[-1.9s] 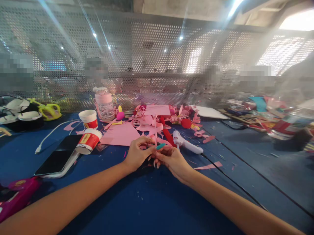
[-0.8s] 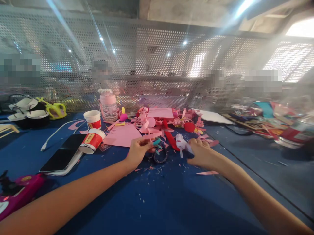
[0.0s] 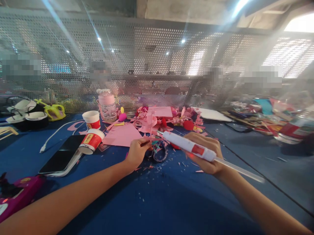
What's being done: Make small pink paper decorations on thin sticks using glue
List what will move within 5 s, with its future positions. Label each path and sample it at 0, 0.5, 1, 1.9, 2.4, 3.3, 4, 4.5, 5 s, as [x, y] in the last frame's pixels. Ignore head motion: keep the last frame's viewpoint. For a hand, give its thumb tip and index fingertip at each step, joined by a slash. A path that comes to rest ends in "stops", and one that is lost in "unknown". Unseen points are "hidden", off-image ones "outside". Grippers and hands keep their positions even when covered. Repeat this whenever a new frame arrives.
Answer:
white hot glue gun: [187, 146] [179, 149] [178, 149] [186, 146] [180, 141] [186, 144] stops
thin stick with pink paper spiral: [151, 129] [154, 130] [154, 130] [152, 130] [154, 135] [158, 135] [166, 129] [163, 129] [160, 131]
left hand: [153, 143]/[155, 142] [155, 144]/[157, 142] [155, 144]/[157, 144] [156, 143]/[156, 142] [156, 142]/[148, 137] [162, 153]/[149, 144] [163, 144]/[155, 135] [160, 138]/[156, 144] [161, 141]/[155, 147]
right hand: [188, 150]/[184, 149] [183, 152]/[186, 155] [182, 152]/[187, 156] [187, 149]/[185, 148] [189, 143]/[185, 136] [155, 151]/[152, 146] [163, 146]/[161, 144] [162, 147]/[160, 144] [159, 150]/[158, 147]

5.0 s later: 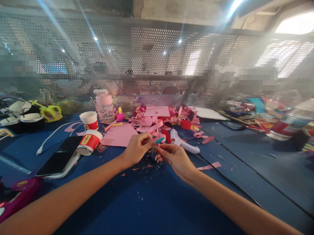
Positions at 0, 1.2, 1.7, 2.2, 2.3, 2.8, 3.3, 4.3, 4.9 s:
thin stick with pink paper spiral: [158, 131] [156, 132] [155, 132] [155, 132] [155, 132] [153, 133] [156, 133] [151, 134] [150, 134]
left hand: [158, 140]/[153, 146] [157, 141]/[147, 150] [157, 141]/[150, 150] [156, 141]/[150, 150] [155, 140]/[150, 150] [155, 140]/[145, 150] [139, 132]/[142, 139] [156, 142]/[148, 143] [157, 144]/[149, 144]
right hand: [157, 149]/[156, 147] [155, 151]/[155, 149] [154, 151]/[153, 150] [154, 151]/[153, 150] [154, 151]/[153, 149] [153, 152]/[152, 151] [156, 150]/[155, 149] [153, 153]/[155, 152] [152, 154]/[154, 154]

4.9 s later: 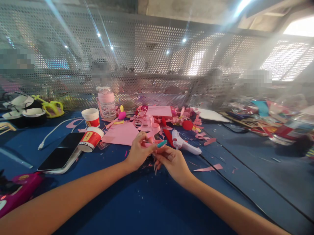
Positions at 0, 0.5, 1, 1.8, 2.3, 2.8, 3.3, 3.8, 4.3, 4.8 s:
thin stick with pink paper spiral: [153, 133] [161, 131] [157, 133] [160, 134] [162, 134] stops
left hand: [160, 144]/[151, 144] [163, 147]/[160, 141] [162, 146]/[161, 150] [163, 148]/[164, 148] [165, 151]/[164, 153] [165, 151]/[165, 152] [165, 150]/[165, 153] [165, 151]/[165, 154] stops
right hand: [153, 154]/[156, 154] [159, 148]/[159, 148] [156, 151]/[156, 151] [168, 148]/[169, 137] [167, 148]/[167, 144] [168, 148]/[168, 145] [168, 147]/[169, 145] [169, 147]/[169, 145] [165, 148]/[176, 136] [165, 146]/[174, 135]

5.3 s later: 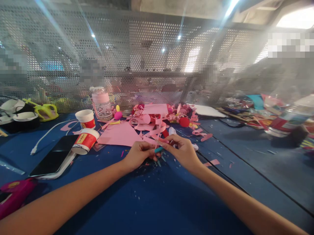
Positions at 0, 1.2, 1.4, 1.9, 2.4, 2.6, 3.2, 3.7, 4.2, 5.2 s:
thin stick with pink paper spiral: [158, 133] [155, 131] [155, 131] [155, 131] [155, 131] [156, 132] [156, 131] [156, 132] [158, 132] [153, 129]
left hand: [160, 151]/[160, 151] [159, 148]/[159, 149] [160, 148]/[159, 149] [158, 147]/[159, 147] [158, 148]/[158, 150] [158, 148]/[158, 151] [159, 148]/[158, 151] [158, 149]/[158, 151] [160, 150]/[160, 151] [156, 146]/[158, 144]
right hand: [161, 142]/[162, 143] [171, 144]/[161, 134] [168, 145]/[160, 144] [167, 145]/[159, 145] [167, 144]/[159, 142] [166, 144]/[159, 143] [165, 144]/[160, 143] [160, 146]/[164, 128] [160, 144]/[163, 142] [167, 146]/[169, 130]

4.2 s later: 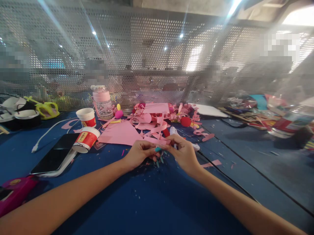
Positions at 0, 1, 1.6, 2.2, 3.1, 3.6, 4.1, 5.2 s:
thin stick with pink paper spiral: [159, 132] [154, 129] [156, 130] [155, 130] [154, 130] [159, 131] [165, 127] [162, 129]
left hand: [161, 149]/[161, 150] [157, 145]/[159, 143] [158, 147]/[161, 144] [158, 146]/[161, 144] [158, 145]/[160, 142] [159, 148]/[162, 148] [154, 141]/[150, 134] [159, 146]/[149, 129]
right hand: [161, 144]/[164, 142] [168, 145]/[171, 130] [160, 152]/[157, 136] [159, 152]/[156, 134] [158, 156]/[155, 133] [157, 147]/[154, 143] [165, 139]/[163, 138] [160, 143]/[160, 142]

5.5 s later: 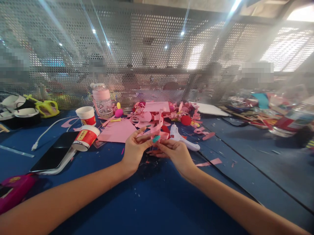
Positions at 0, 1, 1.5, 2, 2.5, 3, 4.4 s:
left hand: [156, 139]/[146, 126] [156, 137]/[150, 127] [156, 139]/[150, 126] [156, 139]/[150, 124] [157, 139]/[150, 125] [162, 145]/[162, 138] [161, 141]/[158, 148]
right hand: [157, 144]/[155, 143] [158, 143]/[157, 142] [159, 143]/[158, 142] [159, 142]/[159, 143] [159, 142]/[159, 142] [161, 142]/[161, 141] [152, 151]/[152, 151]

